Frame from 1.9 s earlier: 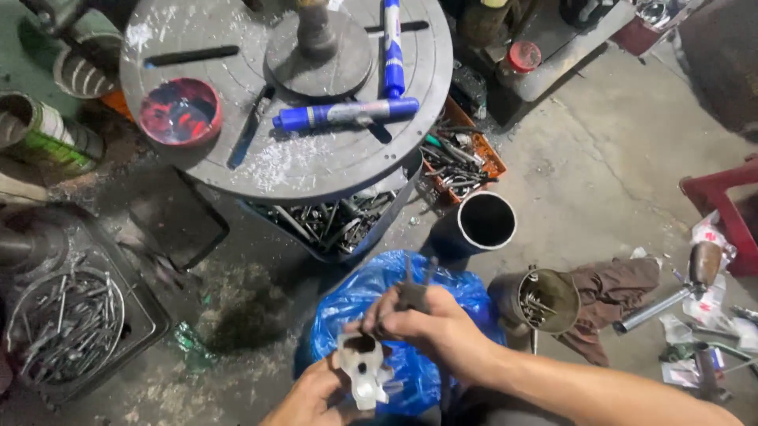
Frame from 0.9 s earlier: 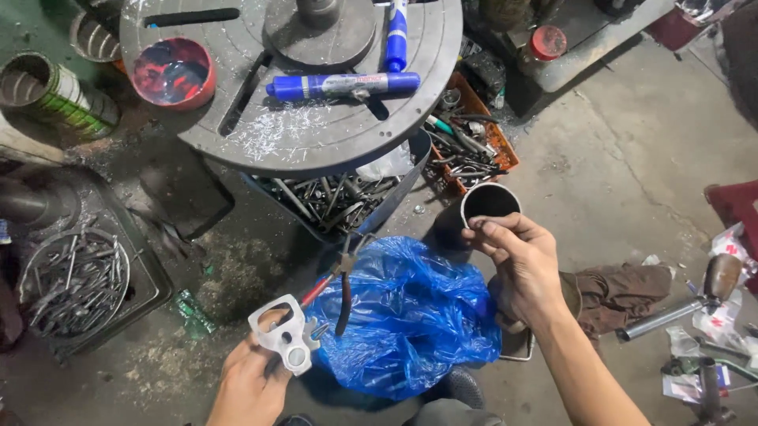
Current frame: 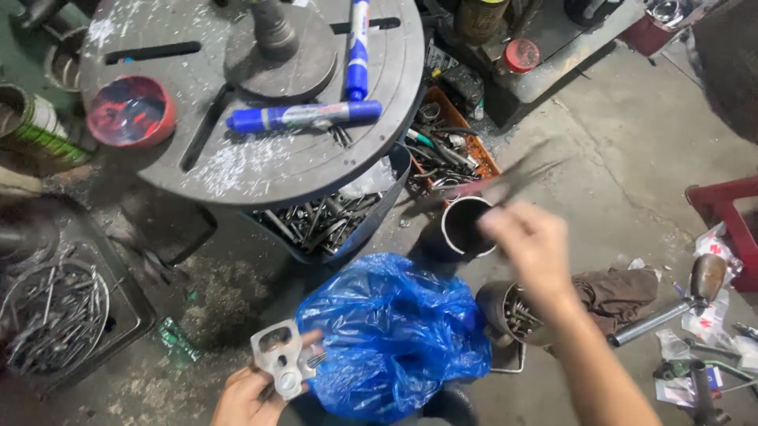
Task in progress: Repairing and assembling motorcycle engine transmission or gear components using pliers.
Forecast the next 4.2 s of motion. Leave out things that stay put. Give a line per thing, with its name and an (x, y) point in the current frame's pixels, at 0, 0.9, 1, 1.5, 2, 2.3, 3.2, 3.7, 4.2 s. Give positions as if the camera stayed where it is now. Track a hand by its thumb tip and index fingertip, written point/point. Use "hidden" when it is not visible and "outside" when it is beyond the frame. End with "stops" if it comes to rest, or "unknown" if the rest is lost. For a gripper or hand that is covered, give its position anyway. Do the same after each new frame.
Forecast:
metal gear shift arm assembly: (282, 360) (302, 354) (305, 353) (317, 350) outside outside outside outside outside
red and black handled pliers: (495, 187) (454, 161) (461, 149) stops
gray-handled bent-tip circlip pliers: hidden hidden hidden (546, 63) (450, 265) (332, 349) (327, 381) (315, 395) (168, 366)
right hand: (485, 219)/(485, 231) (445, 131)/(448, 137) (449, 127)/(450, 132) (527, 75)/(534, 79) (444, 315)/(445, 303) (355, 412)/(361, 395) outside/(351, 424) outside (214, 369)/(190, 359)

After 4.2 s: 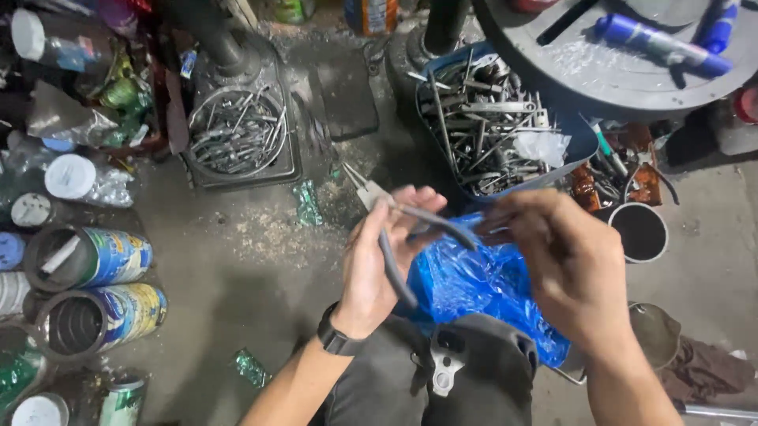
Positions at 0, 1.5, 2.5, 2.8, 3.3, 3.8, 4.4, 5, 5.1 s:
metal gear shift arm assembly: (447, 361) (447, 361) (435, 353) (434, 353) (435, 352) (435, 351) (433, 352) (431, 360) (432, 359)
gray-handled bent-tip circlip pliers: (388, 215) (451, 255) (446, 241) stops
small metal circlip: hidden (361, 252) hidden hidden hidden hidden hidden (394, 287) (402, 286)
left hand: (380, 199)/(412, 187) (313, 208)/(386, 195) (435, 339)/(411, 327) (426, 343)/(401, 330) (428, 346)/(435, 319) (428, 338)/(436, 318) (433, 346)/(435, 315) (378, 242)/(432, 262) (378, 238)/(443, 256)
right hand: (510, 226)/(496, 208) (458, 248)/(456, 237) (437, 399)/(458, 373) (433, 398)/(452, 369) (432, 395)/(452, 366) (433, 391)/(453, 366) stops

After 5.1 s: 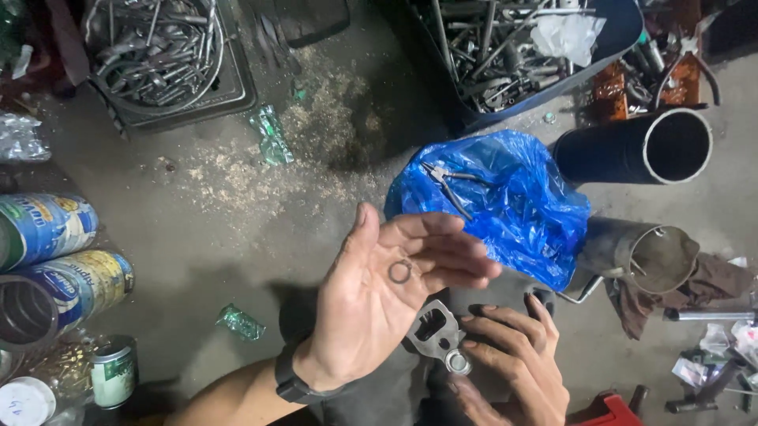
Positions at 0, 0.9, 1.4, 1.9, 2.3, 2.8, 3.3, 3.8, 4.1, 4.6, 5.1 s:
metal gear shift arm assembly: (439, 337) (455, 349) (456, 335) (456, 342) (456, 347) (456, 353) (456, 349) (455, 345) (454, 346) (441, 345) (418, 334)
left hand: (360, 204)/(457, 225) (418, 229)/(521, 199) (455, 384)/(454, 326) (450, 372)/(451, 341) (454, 378)/(453, 343) (454, 379)/(453, 346) (459, 380)/(453, 343) (453, 365)/(443, 353) (449, 365)/(441, 354) (433, 350)/(423, 344) (403, 347)/(410, 333)
right hand: (445, 374)/(472, 343) (475, 301)/(476, 275) (501, 367)/(512, 364) (469, 389)/(470, 354) (473, 401)/(466, 365) (475, 375)/(480, 347) (461, 366)/(468, 340) (463, 366)/(466, 339) (466, 373)/(469, 349) (573, 210)/(575, 204) (644, 86)/(647, 78)

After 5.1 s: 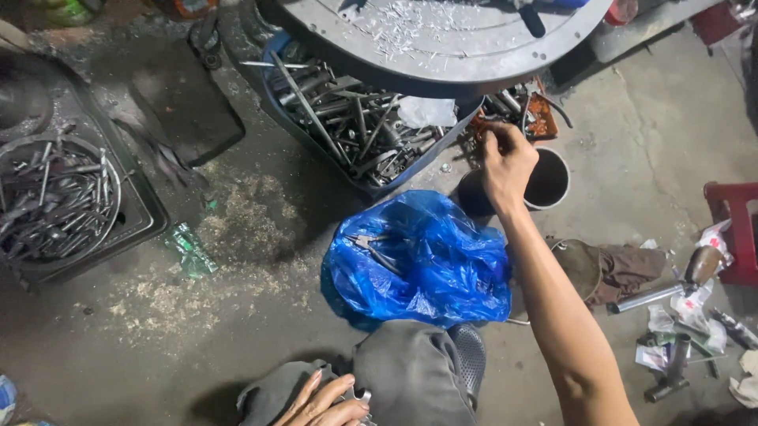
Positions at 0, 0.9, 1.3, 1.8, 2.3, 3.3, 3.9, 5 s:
gray-handled bent-tip circlip pliers: (371, 246) (374, 243) (417, 229) (603, 231) (557, 319) (444, 395) (437, 398) (433, 395)
left hand: (355, 425)/(356, 409) outside/(342, 425) outside/(350, 419) outside/(354, 424) outside stops
right hand: (491, 132)/(491, 126) (390, 261)/(390, 256) (427, 243)/(432, 229) (598, 236)/(578, 235) (525, 387)/(499, 297) (468, 414)/(431, 366) (459, 413)/(420, 374) (460, 415)/(417, 373)

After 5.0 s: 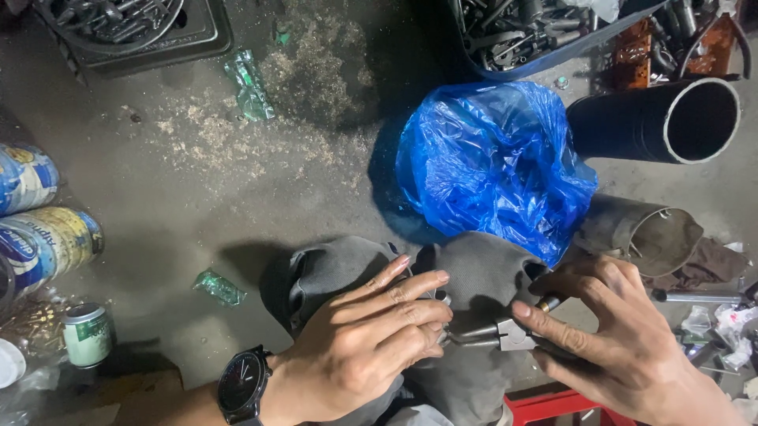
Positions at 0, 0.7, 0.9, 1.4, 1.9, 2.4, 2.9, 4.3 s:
metal gear shift arm assembly: (442, 322) (442, 320) (444, 322) (442, 321) (441, 316) (426, 318) (419, 321) (505, 126)
gray-handled bent-tip circlip pliers: (523, 334) (522, 330) (523, 331) (520, 334) (539, 333) (583, 257) (530, 188) (507, 205)
left hand: (436, 351)/(427, 335) (435, 349)/(427, 337) (435, 350)/(428, 338) (430, 346)/(430, 334) (422, 347)/(424, 333) (426, 360)/(422, 277) (410, 352)/(426, 276) (472, 216)/(498, 204)
right hand: (537, 360)/(516, 306) (541, 361)/(511, 302) (537, 358)/(510, 302) (539, 358)/(513, 306) (552, 349)/(540, 290) (571, 291)/(573, 239) (518, 210)/(533, 175) (595, 168)/(598, 105)

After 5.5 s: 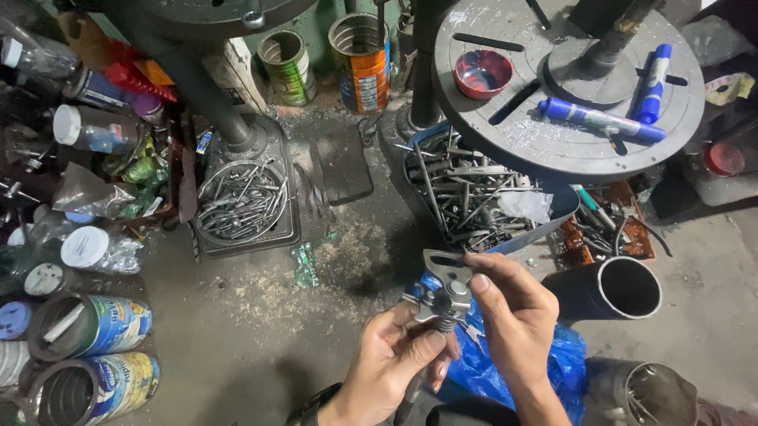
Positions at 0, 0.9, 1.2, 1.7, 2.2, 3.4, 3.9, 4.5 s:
metal gear shift arm assembly: (447, 290) (449, 291) (451, 290) (450, 299) (446, 298) (433, 312) (429, 306) (450, 298)
left hand: (440, 337)/(450, 319) (443, 337)/(450, 320) (443, 338)/(451, 322) (452, 345)/(458, 330) (452, 343)/(457, 329) (448, 338)/(455, 328) (446, 334)/(452, 324) (454, 334)/(460, 335)
right hand: (476, 281)/(473, 262) (476, 281)/(473, 260) (481, 279)/(475, 258) (539, 304)/(448, 263) (496, 308)/(465, 270) (458, 330)/(451, 302) (456, 327)/(449, 302) (529, 330)/(481, 258)

